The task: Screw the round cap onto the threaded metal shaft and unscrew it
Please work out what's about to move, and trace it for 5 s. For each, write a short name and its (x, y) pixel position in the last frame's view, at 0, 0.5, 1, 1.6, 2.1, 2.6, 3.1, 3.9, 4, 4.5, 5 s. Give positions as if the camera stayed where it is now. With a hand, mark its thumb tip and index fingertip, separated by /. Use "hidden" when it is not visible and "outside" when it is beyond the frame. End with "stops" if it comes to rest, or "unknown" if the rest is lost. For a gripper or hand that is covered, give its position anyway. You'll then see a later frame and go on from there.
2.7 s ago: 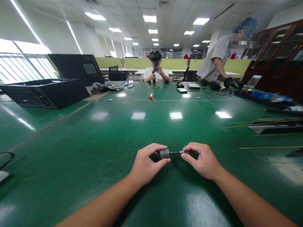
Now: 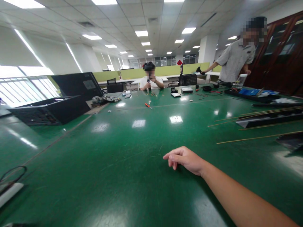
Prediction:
grey cylinder with black threaded shaft: hidden hidden (115, 172) (160, 158) (158, 159) (159, 159) (158, 159) (158, 158) stops
right hand: (167, 157)/(163, 161) (168, 159)/(163, 161) (172, 154)/(168, 147) (170, 164)/(166, 156) (168, 163)/(165, 161) (167, 163)/(164, 162) (167, 162)/(165, 163) (168, 162)/(166, 162) (168, 162)/(166, 162) (168, 161)/(167, 161) (169, 160)/(167, 159)

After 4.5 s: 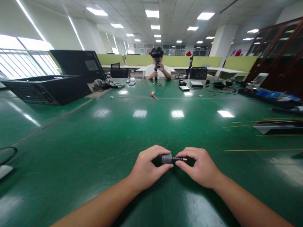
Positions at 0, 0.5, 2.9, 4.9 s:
grey cylinder with black threaded shaft: (169, 159) (168, 158) hidden outside
right hand: (178, 163)/(176, 162) (179, 161)/(177, 160) (186, 141)/(184, 144) (186, 143)/(180, 150)

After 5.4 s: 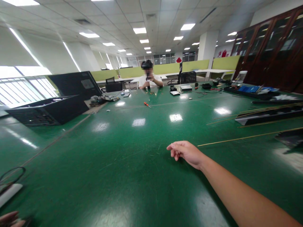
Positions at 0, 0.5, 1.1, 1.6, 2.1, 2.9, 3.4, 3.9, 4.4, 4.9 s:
right hand: (170, 145)/(168, 151) (172, 145)/(169, 143) (172, 161)/(167, 152) (167, 157)/(165, 156) (166, 158)/(165, 157) (166, 158)/(166, 158) (167, 157)/(166, 157) (167, 157)/(166, 156) stops

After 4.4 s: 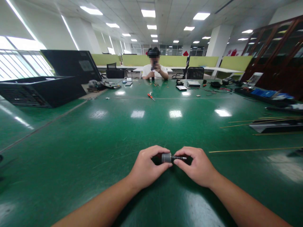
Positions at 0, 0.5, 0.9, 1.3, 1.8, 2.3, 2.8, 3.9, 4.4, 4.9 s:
grey cylinder with black threaded shaft: (169, 158) (168, 156) (167, 155) (167, 154) (166, 153) (165, 153) (165, 152) hidden outside outside
small coiled metal cap: (178, 157) (178, 156) (179, 154) (180, 154) (181, 153) (182, 152) (183, 151) hidden hidden (177, 195)
left hand: (170, 164)/(171, 154) (169, 162)/(170, 152) (168, 161)/(169, 151) (168, 160)/(168, 151) (167, 159)/(167, 150) stops
right hand: (176, 161)/(174, 160) (177, 159)/(174, 158) (177, 158)/(175, 157) (178, 157)/(176, 157) (179, 156)/(177, 156) (180, 154)/(179, 156) (180, 153)/(179, 155) (181, 143)/(183, 155) (178, 150)/(179, 154) (178, 203)/(172, 202)

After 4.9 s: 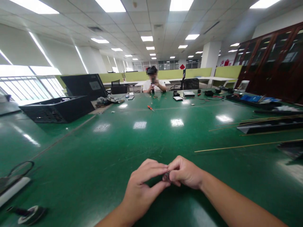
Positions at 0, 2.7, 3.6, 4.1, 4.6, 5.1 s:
grey cylinder with black threaded shaft: (29, 214) (115, 167) (158, 155) stops
small coiled metal cap: (166, 177) hidden (170, 159) stops
left hand: (171, 185)/(174, 173) (122, 173)/(119, 163) (164, 165)/(165, 156) (164, 164)/(166, 157) (164, 165)/(166, 157) (162, 163)/(164, 155)
right hand: (166, 181)/(165, 186) (170, 158)/(167, 153) (169, 166)/(166, 158) (166, 165)/(165, 163) (167, 163)/(165, 165) (168, 162)/(165, 163)

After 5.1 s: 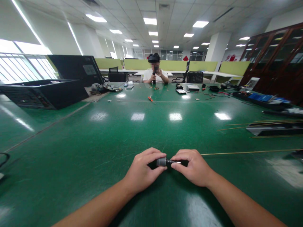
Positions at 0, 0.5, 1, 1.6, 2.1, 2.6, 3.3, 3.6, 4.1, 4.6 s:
grey cylinder with black threaded shaft: (164, 162) (164, 161) (163, 160) (162, 159) (162, 158) (161, 158) (161, 158) (162, 158) (161, 158) (159, 156)
left hand: (164, 166)/(167, 157) (165, 166)/(168, 157) (165, 165)/(167, 155) (163, 163)/(165, 154) (163, 163)/(165, 154) (162, 162)/(165, 154) (163, 162)/(165, 153) (163, 163)/(165, 154) (163, 163)/(165, 153) (161, 162)/(162, 152)
right hand: (172, 165)/(169, 165) (172, 165)/(170, 165) (174, 163)/(171, 161) (175, 162)/(173, 160) unknown

